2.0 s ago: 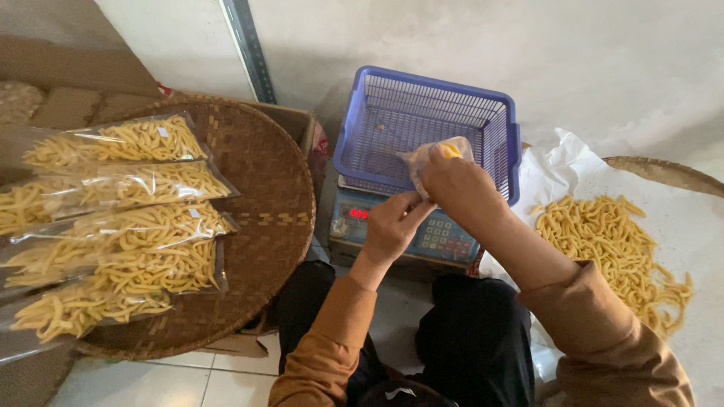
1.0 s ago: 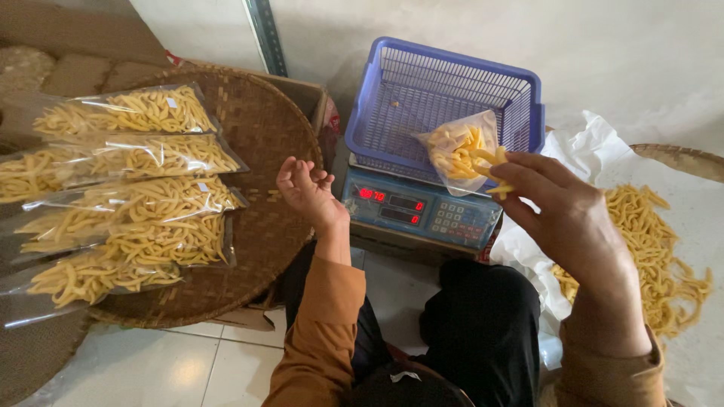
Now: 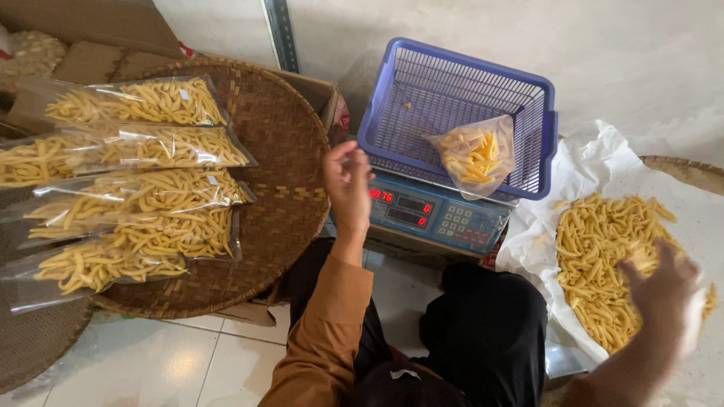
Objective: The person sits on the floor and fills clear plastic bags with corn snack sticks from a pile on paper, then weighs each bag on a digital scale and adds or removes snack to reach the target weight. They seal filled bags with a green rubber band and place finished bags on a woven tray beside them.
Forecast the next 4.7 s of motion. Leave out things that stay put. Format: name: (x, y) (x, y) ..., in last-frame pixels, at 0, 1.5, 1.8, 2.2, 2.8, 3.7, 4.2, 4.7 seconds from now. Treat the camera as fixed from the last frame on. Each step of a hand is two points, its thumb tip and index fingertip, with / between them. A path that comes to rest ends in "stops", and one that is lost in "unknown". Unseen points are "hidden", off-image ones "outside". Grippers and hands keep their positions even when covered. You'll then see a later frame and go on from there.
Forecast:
clear plastic bag of snack sticks: (475, 155) (242, 55) (222, 65) (215, 106) stops
left hand: (360, 156)/(355, 143) (201, 26)/(193, 24) (201, 54)/(168, 29) (265, 91)/(219, 71) (675, 290)/(675, 282) (684, 370)/(690, 361) (709, 376)/(707, 376) (723, 393)/(723, 392)
right hand: (615, 261)/(656, 239) (552, 222)/(555, 216) (534, 207)/(537, 200) (582, 234)/(586, 229) outside outside outside outside

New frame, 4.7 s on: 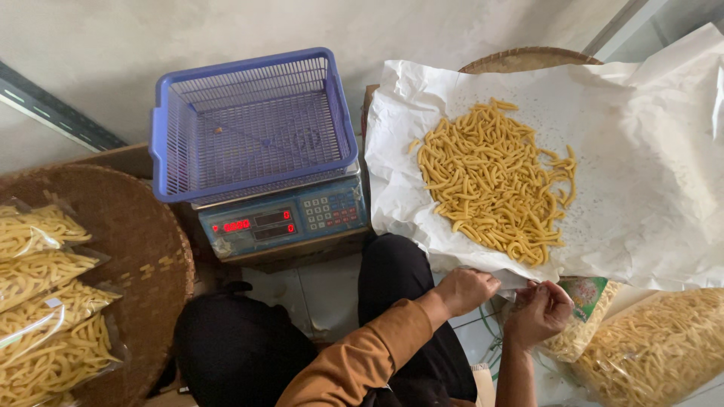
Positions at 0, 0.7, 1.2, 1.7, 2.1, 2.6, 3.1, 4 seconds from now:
clear plastic bag with small label: (512, 282) (526, 301) (553, 336) (549, 349) (525, 340) (509, 343) (511, 348) (501, 334)
left hand: (488, 288)/(488, 286) (516, 325)/(517, 320) (531, 358)/(537, 337) (533, 373)/(535, 365) (518, 330)/(522, 321) (515, 329)/(517, 326) (512, 330)/(513, 333) (503, 312)/(506, 312)
right hand: (545, 288)/(550, 287) (589, 305)/(593, 308) (638, 291)/(681, 301) (612, 264)/(663, 272) (595, 262)/(634, 263) (572, 261)/(603, 260) (579, 271)/(612, 271) (558, 250)/(589, 245)

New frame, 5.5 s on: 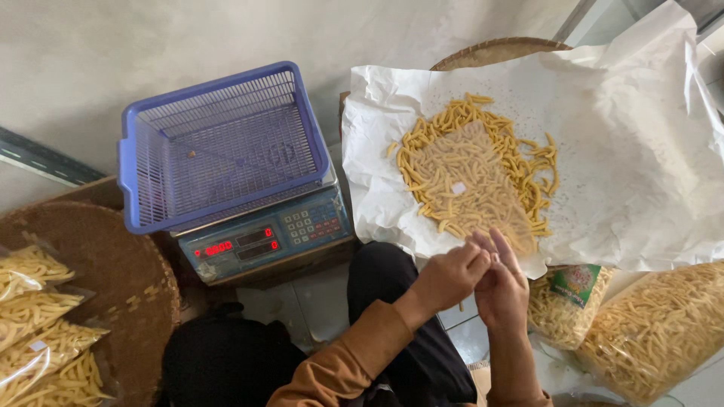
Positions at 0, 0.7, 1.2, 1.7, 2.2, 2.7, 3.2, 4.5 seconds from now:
clear plastic bag with small label: (475, 190) (492, 223) (490, 237) (480, 228) (457, 188) (403, 121) (415, 97) (439, 125)
left hand: (481, 266)/(482, 261) (428, 191)/(419, 161) (444, 188)/(452, 166) (453, 182)/(445, 167) (407, 142)/(413, 144) (345, 120)/(362, 115) (362, 95)/(382, 91) (377, 124)/(398, 126)
right hand: (496, 257)/(496, 233) (487, 230)/(469, 204) (460, 229)/(464, 203) (443, 221)/(443, 188) (512, 239)/(507, 224) (403, 139)/(400, 124) (461, 99)/(466, 82) (549, 77)/(562, 68)

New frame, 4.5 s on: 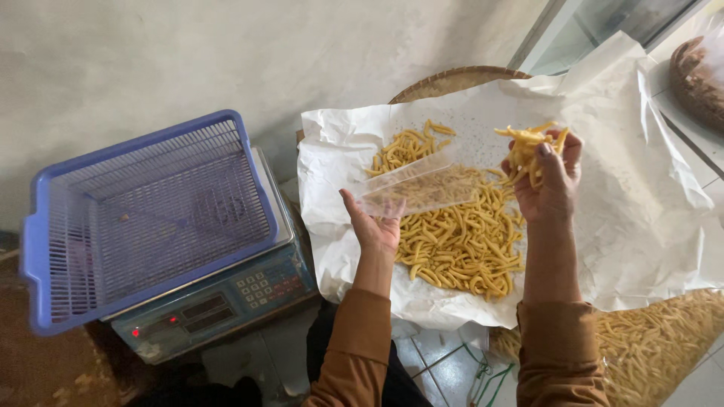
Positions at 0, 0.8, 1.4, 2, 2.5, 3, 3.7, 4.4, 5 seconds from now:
clear plastic bag with small label: (414, 188) (405, 176) (404, 184) (396, 172) (375, 152) (368, 164) (373, 177) (390, 186) (385, 184)
handful of yellow snack sticks: (532, 150) (478, 128) (460, 159) (379, 191) (357, 171) (350, 179) (352, 193) (365, 205) hidden
handful of yellow snack sticks: hidden hidden hidden hidden hidden hidden hidden (470, 131) (412, 161)
left hand: (342, 194)/(367, 187) (331, 192)/(364, 187) (332, 189)/(362, 183) (327, 191)/(362, 176) (308, 176)/(344, 162) (300, 183)/(336, 168) (302, 195)/(336, 184) (314, 203)/(351, 191) (311, 202)/(348, 188)
right hand: (542, 149)/(555, 136) (469, 144)/(491, 120) (453, 174)/(456, 152) (454, 121)/(455, 109) (394, 126)/(414, 113) (380, 211)/(373, 177) (398, 230)/(385, 201) (449, 136)/(479, 109) (417, 168)/(415, 152)

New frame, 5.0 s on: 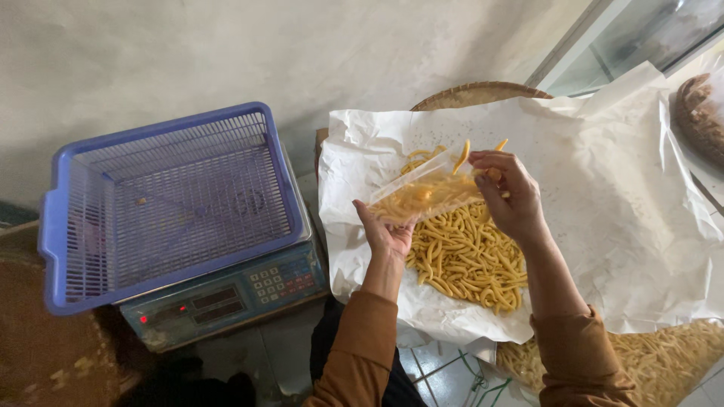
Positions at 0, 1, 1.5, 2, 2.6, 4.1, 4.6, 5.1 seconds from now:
clear plastic bag with small label: (425, 191) (395, 188) (396, 178) (391, 183) (399, 187) (419, 198) (425, 200) (440, 204)
handful of yellow snack sticks: (475, 172) (388, 193) (385, 185) (377, 192) (378, 201) hidden hidden hidden
handful of yellow snack sticks: hidden hidden hidden hidden hidden (463, 185) (438, 189) (451, 199)
left hand: (353, 203)/(386, 192) (341, 206)/(379, 192) (341, 194)/(377, 180) (333, 199)/(368, 185) (337, 203)/(370, 193) (354, 209)/(387, 201) (372, 207)/(400, 215) (408, 218)/(410, 195)
right hand: (479, 179)/(479, 164) (504, 185)/(520, 179) (410, 189)/(430, 166) (440, 235)/(443, 215) (412, 266)/(412, 227) (445, 194)/(457, 174) (461, 188)/(451, 166) (475, 186)/(454, 160)

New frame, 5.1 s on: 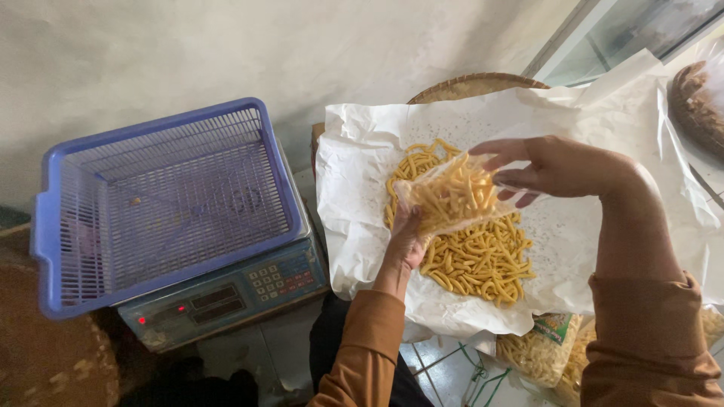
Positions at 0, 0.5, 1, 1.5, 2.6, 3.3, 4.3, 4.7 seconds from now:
clear plastic bag with small label: (452, 194) (447, 182) (434, 170) (428, 166) (430, 164) (436, 170) (451, 187) (447, 183)
handful of yellow snack sticks: (462, 190) (452, 178) (439, 165) (432, 159) (434, 159) (441, 164) (458, 185) (453, 183)
handful of yellow snack sticks: hidden hidden hidden hidden hidden (460, 222) (560, 129) (527, 145)
left hand: (419, 209)/(419, 187) (402, 199)/(403, 182) (387, 191)/(389, 175) (381, 189)/(389, 178) (389, 188)/(391, 179) (394, 193)/(392, 186) (408, 205)/(412, 197) (401, 202)/(407, 196)
right hand: (491, 175)/(469, 150) (636, 172)/(639, 166) (466, 241)/(485, 228) (400, 254)/(394, 240) (450, 241)/(447, 225) (448, 233)/(450, 219) (564, 111)/(585, 98) (519, 152)/(530, 131)

